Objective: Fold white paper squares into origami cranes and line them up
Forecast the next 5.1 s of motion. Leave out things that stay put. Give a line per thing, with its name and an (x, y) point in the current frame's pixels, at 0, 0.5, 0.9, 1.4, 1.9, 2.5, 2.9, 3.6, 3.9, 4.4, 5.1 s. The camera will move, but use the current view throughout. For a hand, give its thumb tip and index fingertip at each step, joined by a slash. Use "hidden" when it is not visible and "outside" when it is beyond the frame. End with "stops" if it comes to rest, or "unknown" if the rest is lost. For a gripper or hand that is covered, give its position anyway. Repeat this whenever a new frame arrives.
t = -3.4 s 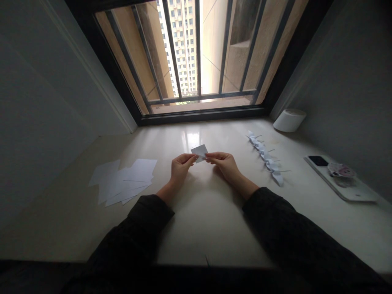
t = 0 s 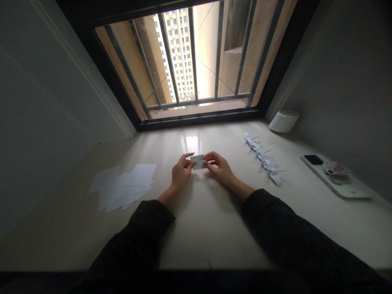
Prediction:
right hand: (205, 164)/(204, 161) (199, 174)/(196, 162) (199, 173)/(196, 162) (199, 176)/(196, 164) (204, 161)/(202, 160) (204, 163)/(203, 159) (204, 162)/(203, 159) (203, 162)/(204, 161) stops

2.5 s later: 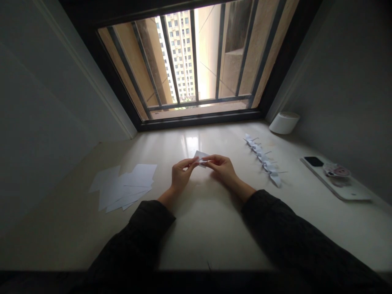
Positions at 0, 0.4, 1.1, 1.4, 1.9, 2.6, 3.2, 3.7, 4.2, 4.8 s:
left hand: (198, 164)/(198, 157) (198, 163)/(197, 157) (197, 163)/(195, 157) (196, 162)/(195, 156) (200, 164)/(197, 154) (199, 163)/(197, 157) (200, 163)/(194, 152) (202, 164)/(202, 165) stops
right hand: (204, 163)/(203, 160) (204, 163)/(204, 160) (204, 163)/(205, 162) (204, 162)/(205, 162) (205, 160)/(206, 161) (205, 162)/(207, 160) (206, 161)/(215, 163) (205, 161)/(215, 165) (208, 158)/(217, 160) (207, 159)/(213, 160)

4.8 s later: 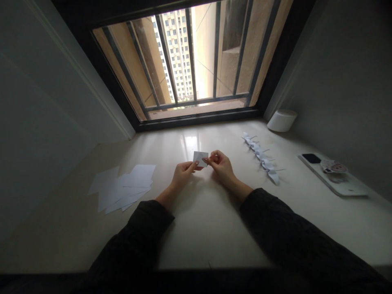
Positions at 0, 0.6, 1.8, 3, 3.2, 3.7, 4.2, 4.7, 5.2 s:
left hand: (198, 162)/(202, 165) (199, 163)/(202, 165) (196, 163)/(194, 157) (196, 162)/(194, 156) (196, 162)/(194, 156) (199, 163)/(198, 163) stops
right hand: (205, 158)/(212, 159) (205, 159)/(210, 157) (203, 161)/(203, 159) (205, 159)/(206, 157) (204, 160)/(206, 158) (203, 162)/(204, 159) (204, 160)/(205, 158) (202, 163)/(206, 157) (205, 159)/(211, 158)

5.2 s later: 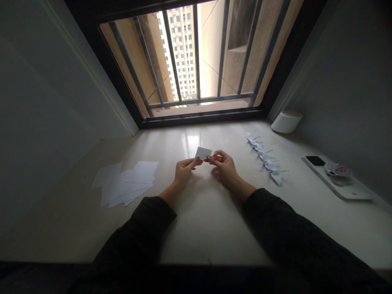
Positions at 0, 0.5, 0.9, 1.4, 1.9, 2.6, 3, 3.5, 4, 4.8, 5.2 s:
partly folded white origami paper: (203, 154) (207, 157) (206, 166) (200, 163) (200, 159) stops
left hand: (199, 158)/(202, 159) (201, 160)/(203, 157) (205, 164)/(204, 165) (197, 158)/(195, 152) (197, 157)/(199, 155) (199, 159)/(198, 158) (197, 158)/(197, 157) (198, 160)/(197, 158) (197, 158)/(196, 157) (200, 159)/(190, 155) (199, 159)/(193, 150)
right hand: (208, 157)/(214, 157) (213, 154)/(212, 154) (207, 163)/(203, 162) (200, 173)/(200, 162) (206, 160)/(205, 159) (206, 160)/(207, 157) (205, 160)/(207, 157) (206, 160)/(206, 157) (206, 161)/(206, 157) (206, 161)/(209, 159) (206, 160)/(210, 159)

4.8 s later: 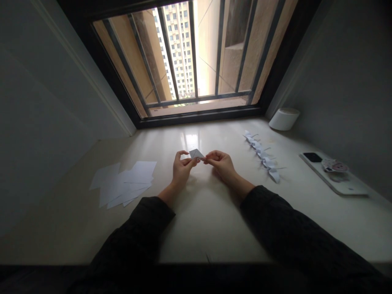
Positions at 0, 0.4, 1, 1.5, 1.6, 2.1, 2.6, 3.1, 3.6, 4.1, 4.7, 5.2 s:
partly folded white origami paper: (196, 154) (196, 155) (194, 157) (196, 158) (197, 159) (198, 157) (199, 157) (196, 158) (196, 157) (195, 156) (197, 159) (203, 166)
left hand: (198, 158)/(188, 154) (197, 158)/(191, 149) (196, 158)/(196, 160) (195, 156)/(197, 160) (196, 157)/(197, 162) (194, 156)/(198, 159) (195, 157)/(199, 160) (192, 155)/(195, 157) (191, 154)/(193, 151) (200, 162)/(195, 149) (201, 165)/(199, 155) (209, 172)/(209, 164)
right hand: (204, 159)/(207, 158) (204, 159)/(208, 158) (202, 160)/(207, 159) (205, 158)/(207, 161) (207, 157)/(205, 157) (202, 161)/(201, 154) (206, 155)/(203, 154) (201, 161)/(201, 154) (203, 163)/(199, 160) (201, 163)/(200, 161) (206, 160)/(205, 159) (208, 165)/(200, 161)

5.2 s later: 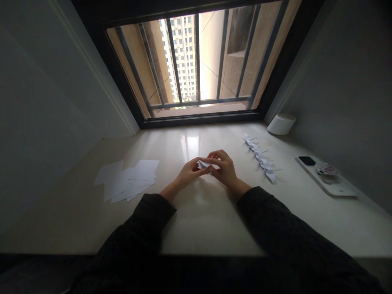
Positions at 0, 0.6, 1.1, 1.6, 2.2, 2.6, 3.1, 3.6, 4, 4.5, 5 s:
partly folded white origami paper: (204, 165) (196, 162) (196, 162) (196, 163) (198, 162) (199, 163) (200, 162) (200, 162) (201, 162) stops
left hand: (210, 171)/(210, 164) (201, 168)/(201, 163) (199, 165)/(199, 161) (201, 165)/(201, 159) (199, 163)/(199, 155) (197, 161)/(199, 155) (198, 163)/(199, 154) (200, 165)/(202, 152) (200, 164)/(203, 152) (201, 165)/(203, 152) (203, 166)/(204, 158)

